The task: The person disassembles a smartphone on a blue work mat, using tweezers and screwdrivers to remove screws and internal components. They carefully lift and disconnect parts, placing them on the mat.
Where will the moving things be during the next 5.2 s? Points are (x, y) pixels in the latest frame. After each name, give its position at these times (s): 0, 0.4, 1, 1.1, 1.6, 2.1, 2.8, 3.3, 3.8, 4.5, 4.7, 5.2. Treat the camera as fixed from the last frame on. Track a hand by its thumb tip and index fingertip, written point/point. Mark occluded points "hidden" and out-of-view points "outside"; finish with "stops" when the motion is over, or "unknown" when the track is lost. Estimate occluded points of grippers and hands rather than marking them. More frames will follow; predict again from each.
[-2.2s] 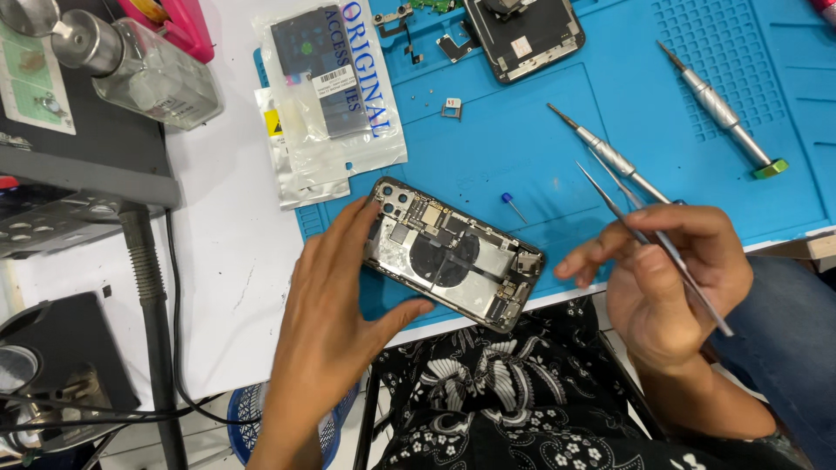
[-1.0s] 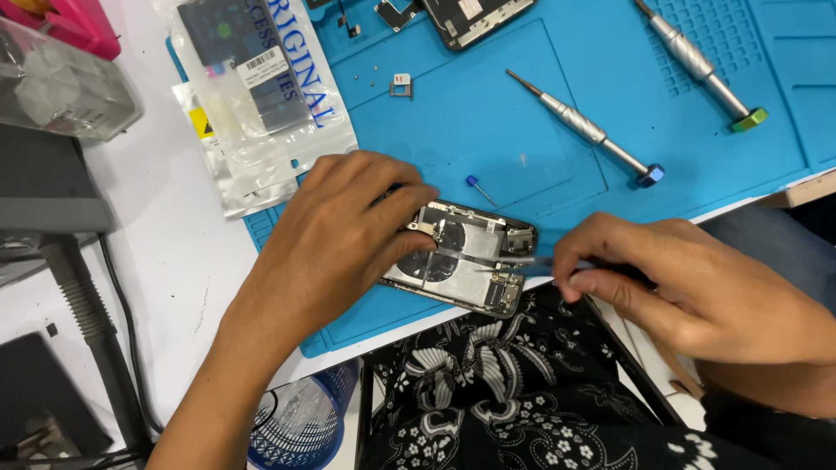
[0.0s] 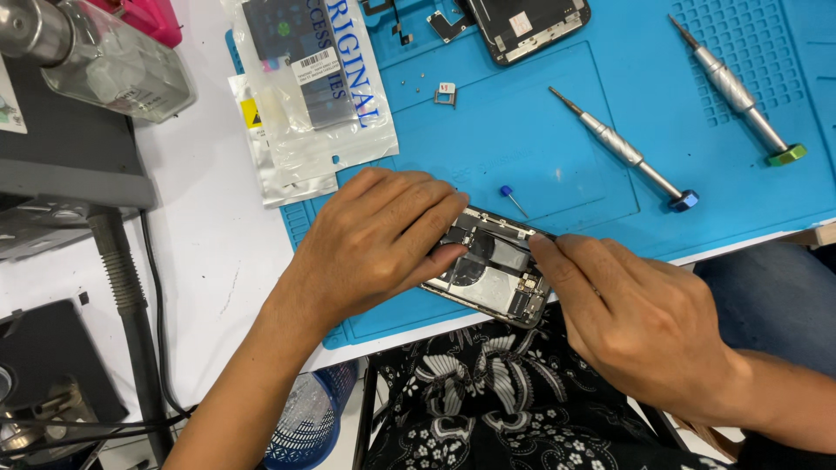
opened phone housing: (481, 261) (481, 263) (488, 263) (487, 263) (484, 265) (489, 263) (473, 259) (470, 260) (475, 262) (481, 265) (476, 263) (464, 256)
metal tweezers: (519, 245) (516, 246) (524, 246) (524, 246) (511, 248) (515, 249) (521, 240) (515, 241) (513, 241) (516, 252) (531, 269) (623, 232)
phone logic board: (458, 232) (457, 233) (459, 229) (459, 230) (453, 241) (454, 234) (471, 223) (468, 228) (473, 236) (467, 240) (451, 235) (448, 161)
left hand: (468, 236)/(460, 204) (486, 246)/(456, 210) (481, 244)/(463, 202) (483, 244)/(458, 207) (475, 244)/(454, 215) (477, 249)/(459, 213) (484, 250)/(478, 202) (484, 250)/(485, 203) (482, 239)/(488, 216) (481, 247)/(485, 201) (460, 246)/(460, 196) (459, 185)/(458, 133)
right hand: (568, 256)/(538, 238) (570, 254)/(537, 245) (563, 261)/(544, 249) (558, 260)/(543, 249) (541, 259)/(526, 249) (542, 269)/(527, 248) (540, 261)/(535, 246) (546, 254)/(534, 240) (557, 253)/(530, 238) (553, 270)/(536, 249) (549, 286)/(536, 251) (598, 240)/(608, 202)

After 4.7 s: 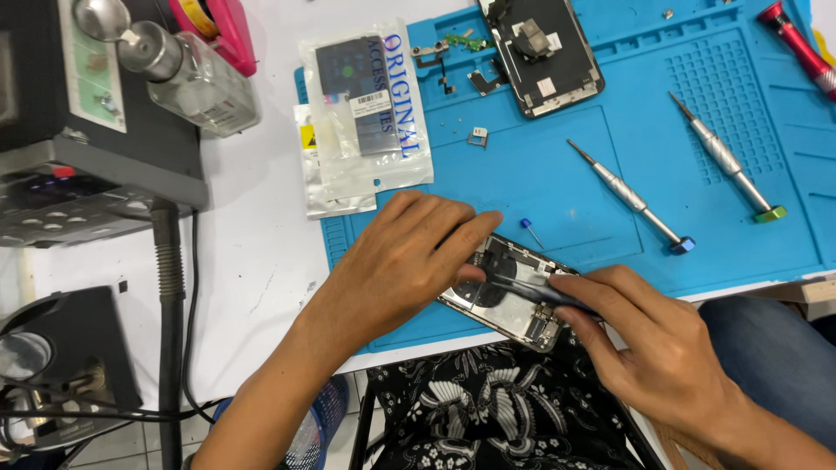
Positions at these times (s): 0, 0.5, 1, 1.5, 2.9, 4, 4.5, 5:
opened phone housing: (496, 287) (486, 280) (486, 280) (486, 280) (491, 270) (491, 279) (522, 301) (494, 290)
metal tweezers: (549, 294) (659, 277) (706, 271) (728, 253) (559, 318) (555, 313) (619, 350) (623, 311)
phone logic board: (479, 257) (480, 192) (543, 154) (522, 158) stops
left hand: (486, 268)/(493, 222) (490, 214)/(496, 170) (556, 178)/(540, 153) (498, 150)/(463, 129) (412, 243)/(393, 261) (405, 249)/(391, 281) (407, 245)/(395, 284) (391, 257)/(376, 303)
right hand: (564, 310)/(554, 277) (609, 273)/(618, 241) (617, 257)/(619, 243) (651, 270)/(675, 248) (538, 355)/(572, 259) (552, 367)/(575, 263) (578, 421)/(613, 269) (581, 382)/(601, 244)

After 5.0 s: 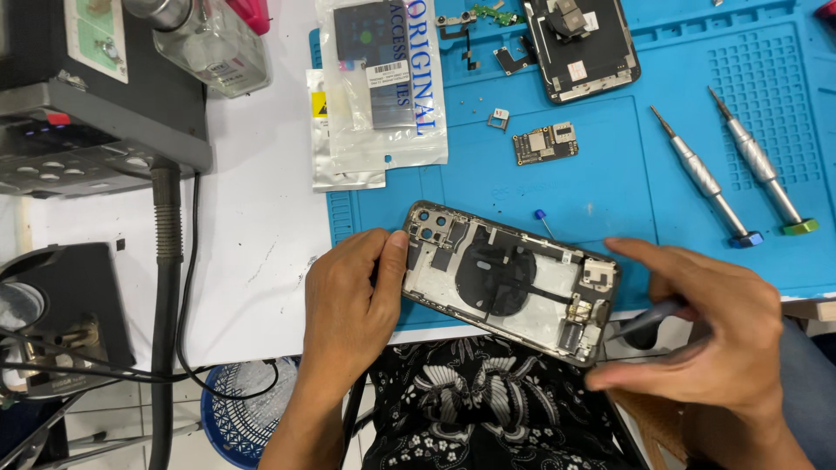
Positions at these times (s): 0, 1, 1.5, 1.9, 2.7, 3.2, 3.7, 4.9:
opened phone housing: (503, 281) (519, 276) (536, 271) (557, 272) (565, 283) (561, 282) (532, 273) (528, 298)
metal tweezers: (649, 317) (626, 211) (640, 225) stops
left hand: (398, 237)/(379, 284) (384, 249)/(384, 291) (393, 269)/(403, 296) (440, 279)/(422, 280) (478, 280)/(425, 239) (479, 282)/(422, 257) (423, 267)/(448, 261) (443, 255)/(453, 246)
right hand: (583, 381)/(619, 242) (646, 306)/(639, 218) (641, 308)/(647, 212) (657, 317)/(686, 232) (647, 329)/(713, 264) (657, 336)/(699, 246) (650, 283)/(609, 208) (644, 316)/(617, 229)

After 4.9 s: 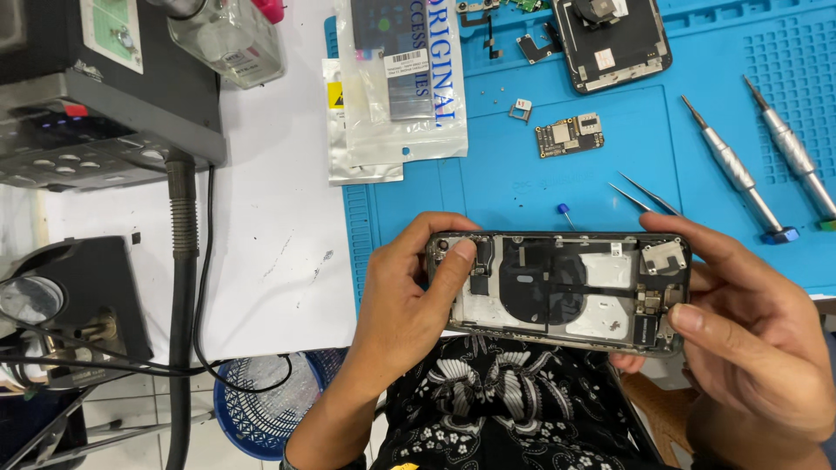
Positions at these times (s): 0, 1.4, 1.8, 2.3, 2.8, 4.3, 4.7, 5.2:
opened phone housing: (555, 290) (491, 201) (497, 249) (517, 260) (506, 252) (518, 230) (509, 225) (511, 224)
grey metal screwdriver: hidden hidden hidden outside outside (654, 238) (504, 265) (504, 258)
left hand: (469, 246)/(477, 237) (403, 229)/(418, 197) (415, 254)/(438, 214) (434, 253)/(458, 224) (429, 245)/(451, 218) (408, 242)/(448, 200) (414, 245)/(446, 199) (419, 244)/(449, 198)
right hand: (679, 309)/(649, 219) outside outside outside outside (702, 305)/(669, 288) (543, 293)/(524, 253) (532, 285)/(516, 242)

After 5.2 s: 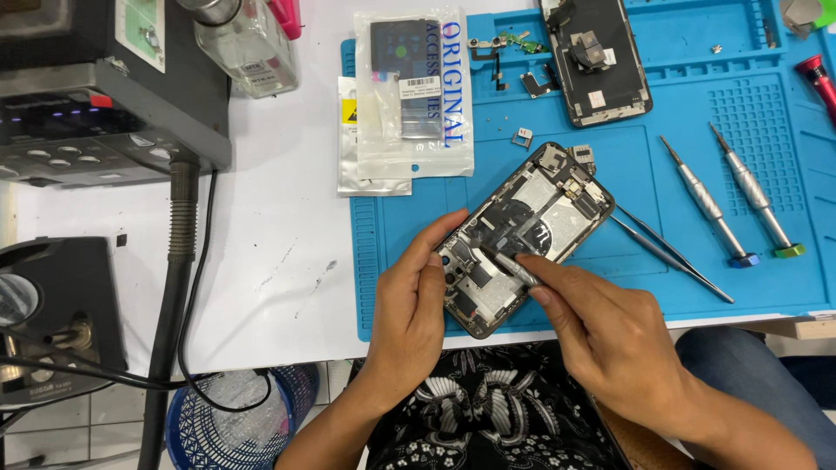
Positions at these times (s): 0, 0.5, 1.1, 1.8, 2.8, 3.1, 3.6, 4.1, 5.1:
opened phone housing: (522, 240) (519, 238) (518, 237) (522, 245) (521, 242) (521, 243) (523, 243) (522, 244) (494, 303)
grey metal screwdriver: (519, 270) (515, 270) (513, 271) (513, 276) (527, 285) (527, 286) (530, 287) (536, 294) (675, 191)
left hand: (436, 255)/(464, 214) (436, 256)/(467, 215) (436, 255)/(467, 214) (437, 263)/(468, 218) (437, 264)/(468, 219) (439, 263)/(470, 221) (440, 263)/(470, 219) (436, 265)/(467, 218) (406, 285)/(453, 260)
right hand: (539, 298)/(525, 258) (538, 297)/(524, 258) (529, 299)/(519, 259) (528, 298)/(523, 273) (511, 301)/(526, 264) (515, 301)/(526, 264) (520, 298)/(523, 259) (521, 303)/(523, 276) (668, 204)/(649, 150)

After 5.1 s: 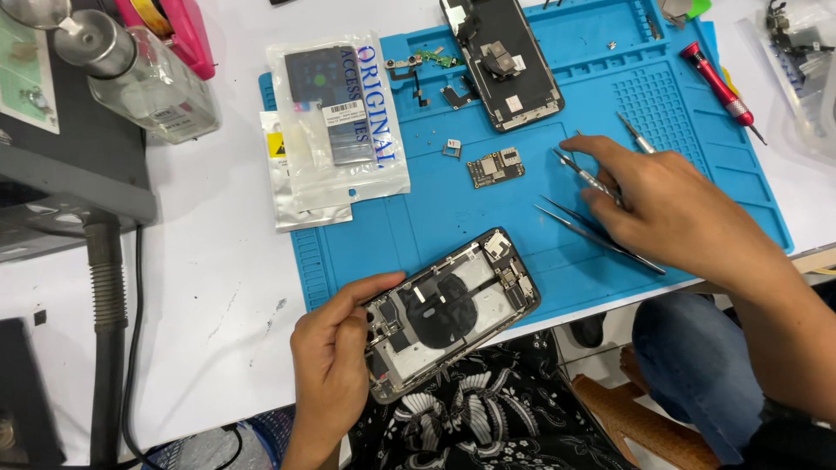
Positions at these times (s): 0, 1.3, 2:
grey metal screwdriver: (590, 180) (685, 127) (680, 195)
silver screwdriver with blue cap: (570, 158) (667, 110) (681, 133)
silver screwdriver with green cap: (640, 141) (700, 115) (730, 128)
left hand: (355, 312)/(398, 278) (351, 314)/(392, 278) (341, 319)/(378, 282)
right hand: (588, 192)/(565, 144) (675, 137)/(709, 151) (687, 210)/(713, 202)

